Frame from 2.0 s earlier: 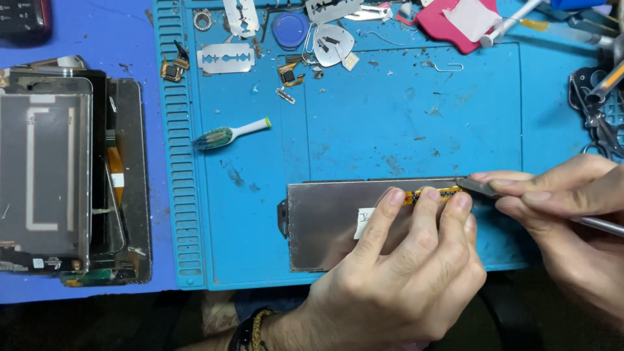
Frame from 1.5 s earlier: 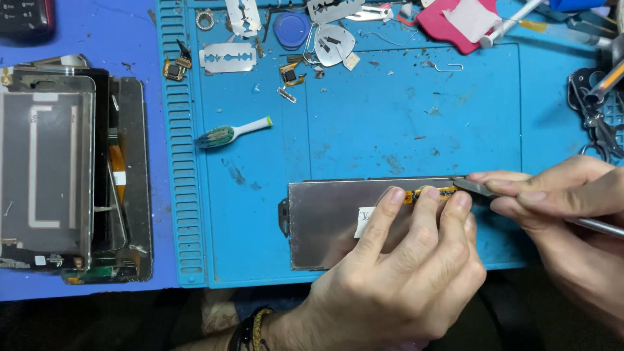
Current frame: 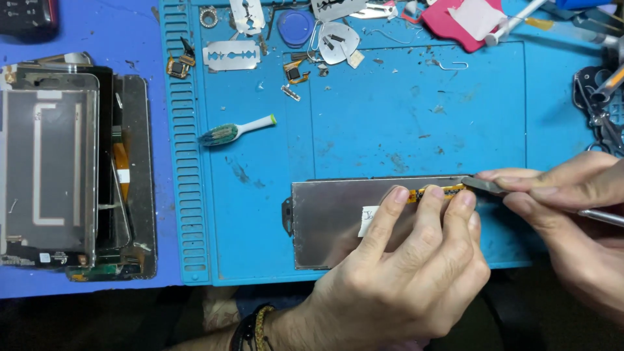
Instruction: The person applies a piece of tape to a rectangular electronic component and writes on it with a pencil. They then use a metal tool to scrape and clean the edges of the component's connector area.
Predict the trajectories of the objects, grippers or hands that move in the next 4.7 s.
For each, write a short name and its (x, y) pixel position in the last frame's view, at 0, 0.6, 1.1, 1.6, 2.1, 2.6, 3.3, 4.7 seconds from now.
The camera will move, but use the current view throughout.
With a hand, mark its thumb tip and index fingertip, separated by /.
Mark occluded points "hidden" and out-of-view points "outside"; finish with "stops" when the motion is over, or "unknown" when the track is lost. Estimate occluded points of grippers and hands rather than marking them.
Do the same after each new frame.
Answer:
metal scalpel with flat blade: (563, 208) (551, 214) (546, 213) (556, 211) (553, 212) (549, 214) (577, 166) outside
left hand: (473, 228)/(466, 223) (471, 228)/(468, 221) (473, 235)/(463, 226) (467, 227)/(461, 225) (470, 232)/(464, 227) (470, 237)/(464, 228) (499, 271)/(493, 258) (525, 340)/(523, 285)
right hand: (513, 184)/(512, 200) (501, 184)/(509, 205) (495, 194)/(518, 204) (508, 187)/(505, 194) (503, 188)/(506, 206) (498, 188)/(498, 198) (547, 169)/(518, 149) (611, 173)/(608, 178)

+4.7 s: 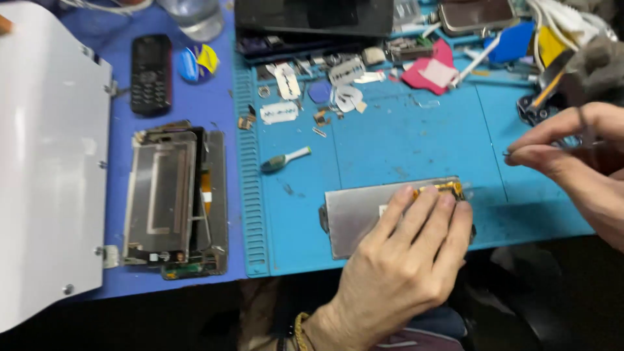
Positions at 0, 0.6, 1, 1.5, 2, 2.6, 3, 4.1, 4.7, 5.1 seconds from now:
metal scalpel with flat blade: (588, 139) (495, 255) (529, 168) (586, 119) (588, 154) (528, 169) (534, 187) (520, 183) stops
left hand: (467, 237)/(461, 208) (442, 270)/(446, 270) unknown
right hand: (510, 147)/(512, 151) (447, 277)/(451, 277) (477, 198)/(462, 178) (571, 131)/(519, 123) (531, 155)/(522, 162) (484, 167)/(489, 182) (505, 184)/(499, 187) (492, 186)/(498, 189) (489, 186)/(491, 188) (484, 183)/(489, 187)

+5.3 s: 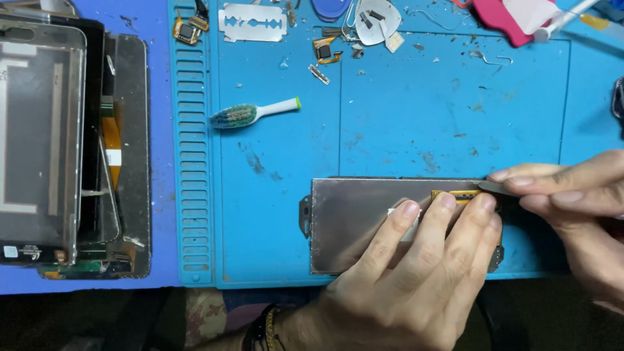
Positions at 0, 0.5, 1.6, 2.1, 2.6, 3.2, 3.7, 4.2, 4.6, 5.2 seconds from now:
metal scalpel with flat blade: (587, 209) (583, 198) outside outside (555, 194) outside outside (595, 193) (582, 204) (579, 210)
left hand: (495, 244)/(495, 213) (495, 240)/(495, 212) (497, 269)/(512, 249) (525, 303)/(547, 299) (515, 314)/(536, 298) (534, 334)/(555, 294) (502, 285)/(517, 262) (503, 262)/(503, 239) (497, 258)/(495, 229) (488, 256)/(490, 229)
right hand: (535, 196)/(538, 205) (536, 189)/(515, 186) (585, 289)/(545, 252) (605, 232)/(616, 229) (543, 208)/(538, 192) (614, 233)/outside (575, 183)/(623, 188) (547, 178)/(546, 178) (533, 193)/(514, 195) (534, 200)/(511, 195)

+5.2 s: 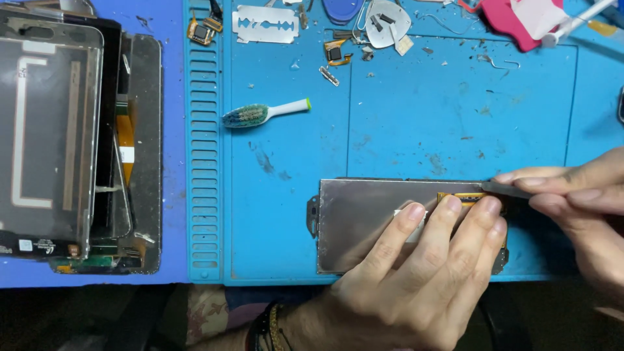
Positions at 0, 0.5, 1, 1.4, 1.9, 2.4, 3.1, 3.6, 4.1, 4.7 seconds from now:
left hand: (500, 244)/(502, 217) (502, 250)/(504, 217) (506, 256)/(506, 218) (508, 251)/(508, 220) (510, 254)/(510, 220) (511, 258)/(512, 221) (512, 255)/(511, 225) (514, 249)/(515, 226) stops
right hand: (543, 197)/(519, 192) (537, 195)/(533, 191) (527, 193)/(521, 200) (534, 189)/(523, 196) (523, 188)/(515, 194) (522, 189)/(515, 197) (529, 191)/(520, 199) (524, 191)/(507, 197) stops

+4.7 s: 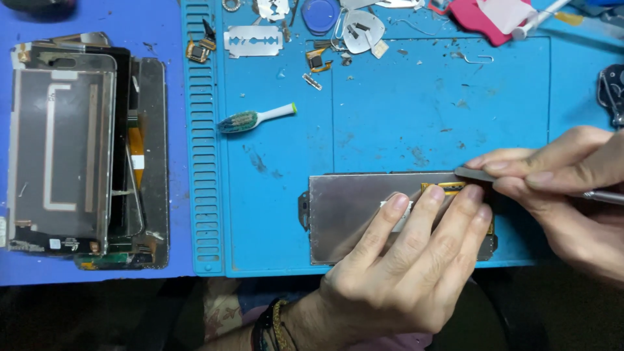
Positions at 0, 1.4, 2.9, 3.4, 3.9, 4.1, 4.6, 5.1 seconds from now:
metal scalpel with flat blade: (564, 191) (580, 193) (577, 190) (574, 192) (583, 194) (587, 193) (596, 189) (588, 191)
right hand: (508, 175)/(492, 182) (519, 172)/(511, 185) (522, 172)/(513, 190) (517, 173)/(509, 190) (522, 172)/(515, 191) (528, 171)/(516, 189) (545, 170)/(531, 183) (531, 173)/(526, 190)

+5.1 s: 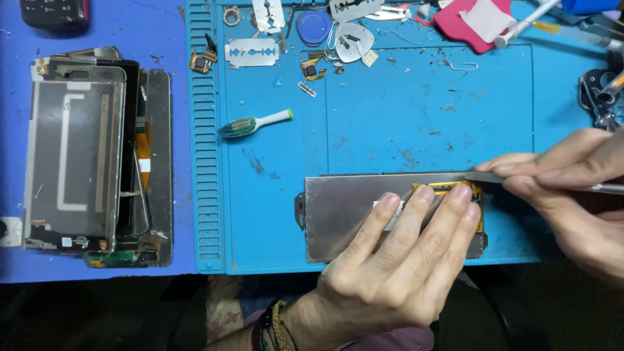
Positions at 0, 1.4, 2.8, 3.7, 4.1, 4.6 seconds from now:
right hand: (516, 171)/(512, 187) (513, 171)/(499, 183) (508, 168)/(503, 188) (507, 173)/(502, 187) (510, 174)/(501, 186) (516, 166)/(515, 186)

